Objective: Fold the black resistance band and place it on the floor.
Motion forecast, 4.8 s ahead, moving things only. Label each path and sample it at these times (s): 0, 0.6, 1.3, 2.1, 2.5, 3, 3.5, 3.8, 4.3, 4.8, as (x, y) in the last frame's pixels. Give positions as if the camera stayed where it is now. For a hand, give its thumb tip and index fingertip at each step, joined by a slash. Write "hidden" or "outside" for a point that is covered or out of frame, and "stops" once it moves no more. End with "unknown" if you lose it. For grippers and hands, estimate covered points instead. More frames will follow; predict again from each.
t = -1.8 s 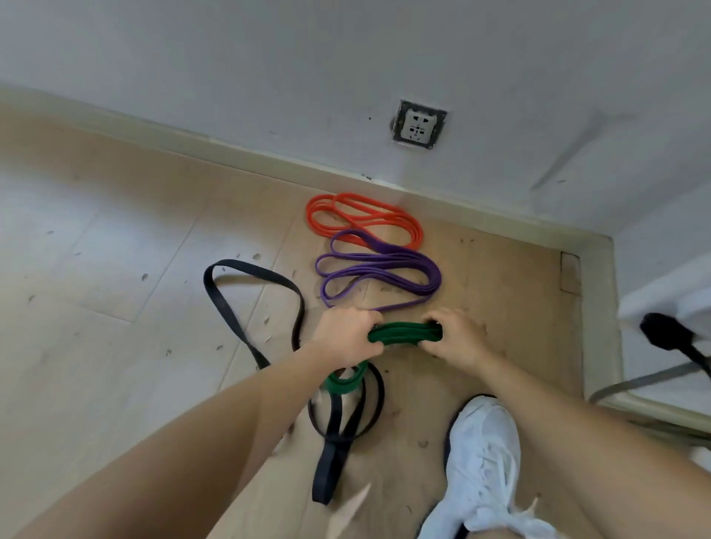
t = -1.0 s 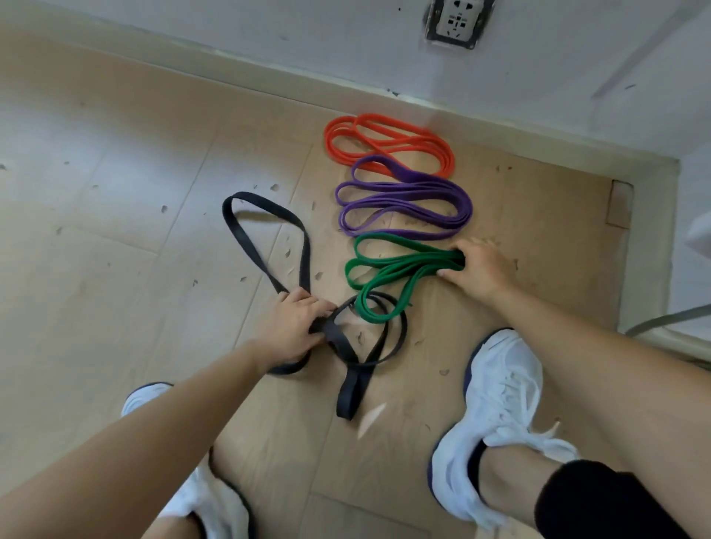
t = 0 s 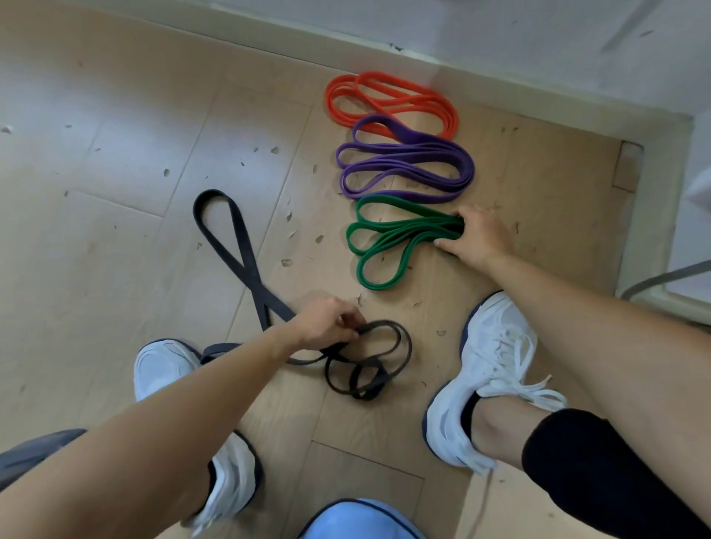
green resistance band: (401, 231) (401, 232) (409, 251) stops
black resistance band: (298, 328) (317, 331) (300, 353) (247, 333) (148, 281) (213, 205) (179, 164) (53, 125) outside outside
left hand: (353, 336)/(359, 326) (375, 285)/(369, 248) (321, 330)/(315, 329) outside unknown
right hand: (434, 241)/(450, 219) (430, 258)/(452, 208) (329, 359)/(350, 355) (72, 102)/(108, 110) unknown

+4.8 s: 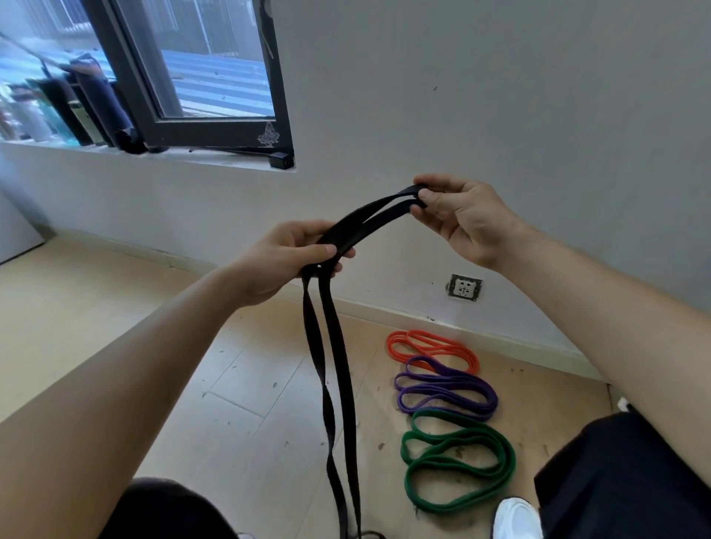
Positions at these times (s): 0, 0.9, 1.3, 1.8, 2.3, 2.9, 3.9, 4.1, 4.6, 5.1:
black resistance band: (328, 322) (318, 321) (323, 341) (348, 333) (344, 305) (315, 308) (356, 292) (355, 302) (345, 313) (363, 298)
left hand: (331, 250)/(350, 236) (333, 238)/(340, 224) (354, 258)/(361, 245) (373, 291)/(373, 282) (354, 246)/(368, 247) (336, 241)/(357, 232) (367, 249)/(382, 226) (365, 237)/(378, 230) (384, 265)/(384, 251) (368, 279)/(383, 264)
right hand: (421, 198)/(415, 185) (419, 250)/(411, 237) (367, 267)/(362, 256) (380, 219)/(374, 225) (436, 185)/(428, 195) (402, 292)/(396, 280) (393, 225)/(383, 233) (395, 225)/(382, 231) (380, 268)/(389, 270) (405, 224)/(402, 233)

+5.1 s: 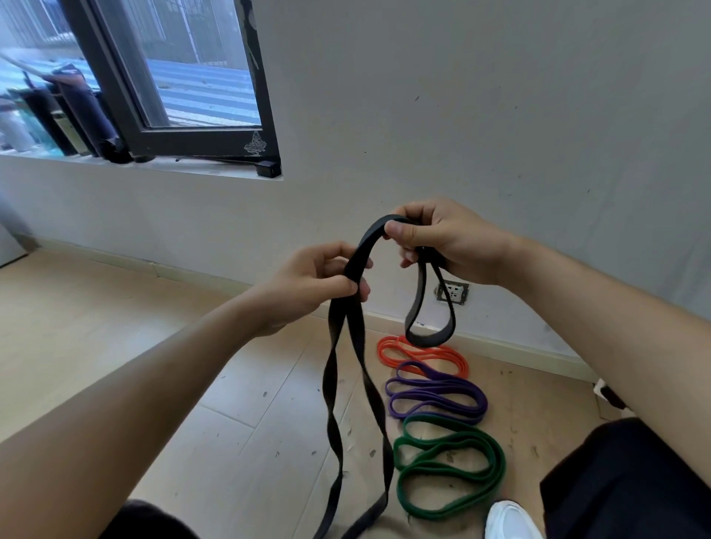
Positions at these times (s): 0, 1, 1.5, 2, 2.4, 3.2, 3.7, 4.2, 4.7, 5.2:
black resistance band: (347, 306) (309, 296) (320, 308) (349, 315) (356, 252) (345, 265) (393, 294) (376, 274) (359, 244) (368, 258)
left hand: (352, 286)/(366, 271) (329, 250)/(351, 232) (339, 253)/(352, 244) (355, 267)/(366, 257) (351, 260)/(365, 256) (355, 256)/(368, 249) (357, 281)/(364, 256) (383, 279)/(386, 272) (351, 246)/(365, 243) (363, 256)/(370, 249)
right hand: (386, 232)/(384, 240) (405, 227)/(410, 244) (397, 272)/(389, 270) (368, 235)/(362, 238) (419, 180)/(415, 191) (384, 250)/(381, 253) (385, 247)/(378, 240) (398, 217)/(387, 213) (407, 262)/(392, 252) (371, 245)/(365, 246)

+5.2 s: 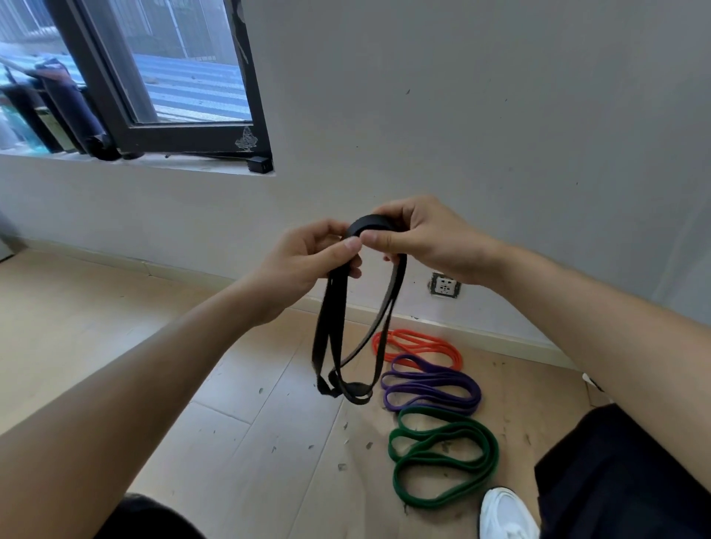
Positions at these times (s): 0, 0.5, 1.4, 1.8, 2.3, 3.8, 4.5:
black resistance band: (361, 250) (368, 234) (385, 205) (384, 209) (382, 203) (358, 317) (376, 215)
left hand: (356, 248)/(363, 242) (362, 283)/(373, 287) (351, 249)/(341, 240) (340, 247)/(341, 245) (327, 237)/(327, 232) (350, 279)/(357, 251) (333, 228)/(343, 204)
right hand: (363, 237)/(358, 239) (419, 154)/(408, 166) (440, 174)/(433, 190) (438, 185)/(430, 200) (437, 194)/(425, 207) (357, 241)/(348, 249) (395, 232)/(393, 238)

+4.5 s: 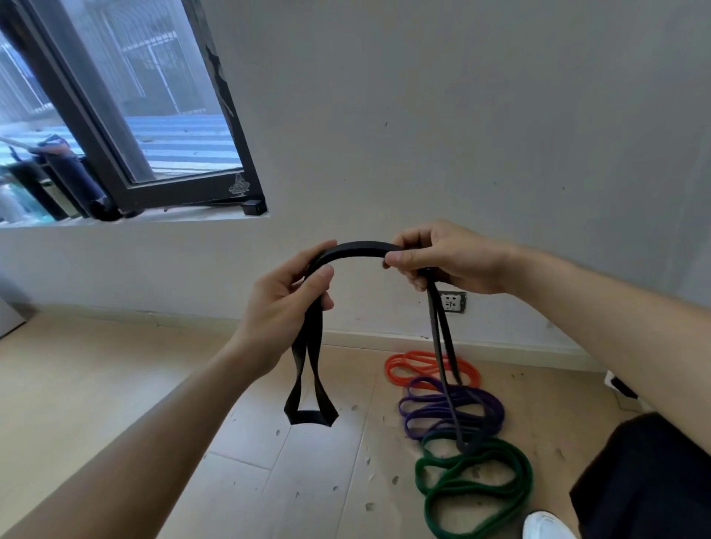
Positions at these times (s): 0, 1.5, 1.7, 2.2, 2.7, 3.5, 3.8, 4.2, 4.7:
black resistance band: (367, 250) (418, 252) (408, 256) (408, 274) (412, 263) (386, 344) (356, 323) (338, 278) (343, 313)
left hand: (326, 269)/(333, 243) (318, 313)/(306, 315) (310, 332)/(307, 331) (309, 351)/(295, 354) (296, 339)/(277, 359) (361, 316)/(362, 301) (347, 302)/(348, 299) (302, 283)/(308, 283) (331, 290)/(335, 282)
right hand: (387, 264)/(387, 269) (427, 221)/(435, 228) (420, 246)/(427, 248) (423, 241)/(423, 252) (441, 220)/(447, 233) (357, 295)/(361, 296) (373, 332)/(372, 321) (368, 304)/(366, 294) (340, 275)/(339, 256)

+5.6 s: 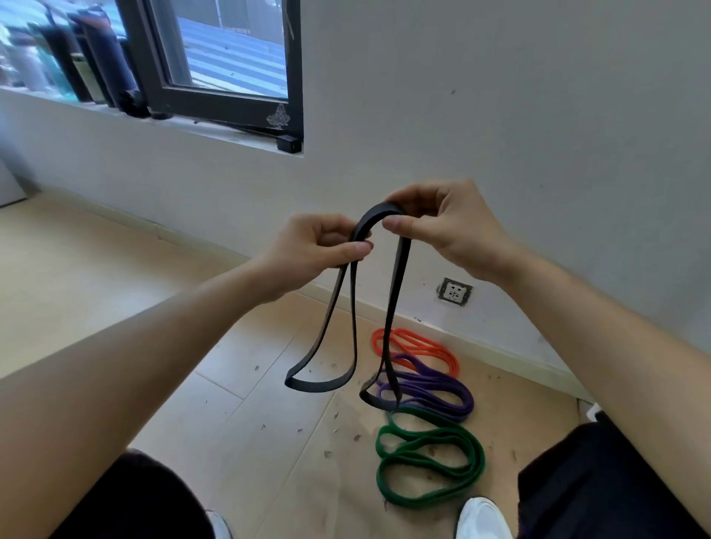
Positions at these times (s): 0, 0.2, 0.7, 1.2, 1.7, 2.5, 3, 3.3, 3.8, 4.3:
black resistance band: (375, 261) (377, 289) (394, 279) (378, 255) (359, 266) (385, 239) (384, 223) (368, 271) (366, 268) (375, 269)
left hand: (363, 248)/(368, 235) (389, 264)/(385, 234) (417, 284)/(412, 279) (384, 277)/(381, 273) (370, 266)/(377, 257) (381, 283)/(385, 270) (371, 233)/(378, 233) (383, 255)/(388, 256) (359, 277)/(368, 270) (386, 283)/(388, 264)
right hand: (386, 222)/(382, 206) (389, 209)/(386, 190) (428, 164)/(430, 151) (484, 188)/(474, 176) (440, 300)/(428, 276) (411, 220)/(404, 219) (447, 250)/(440, 246) (391, 274)/(385, 264) (392, 260)/(392, 259) (397, 241)/(388, 243)

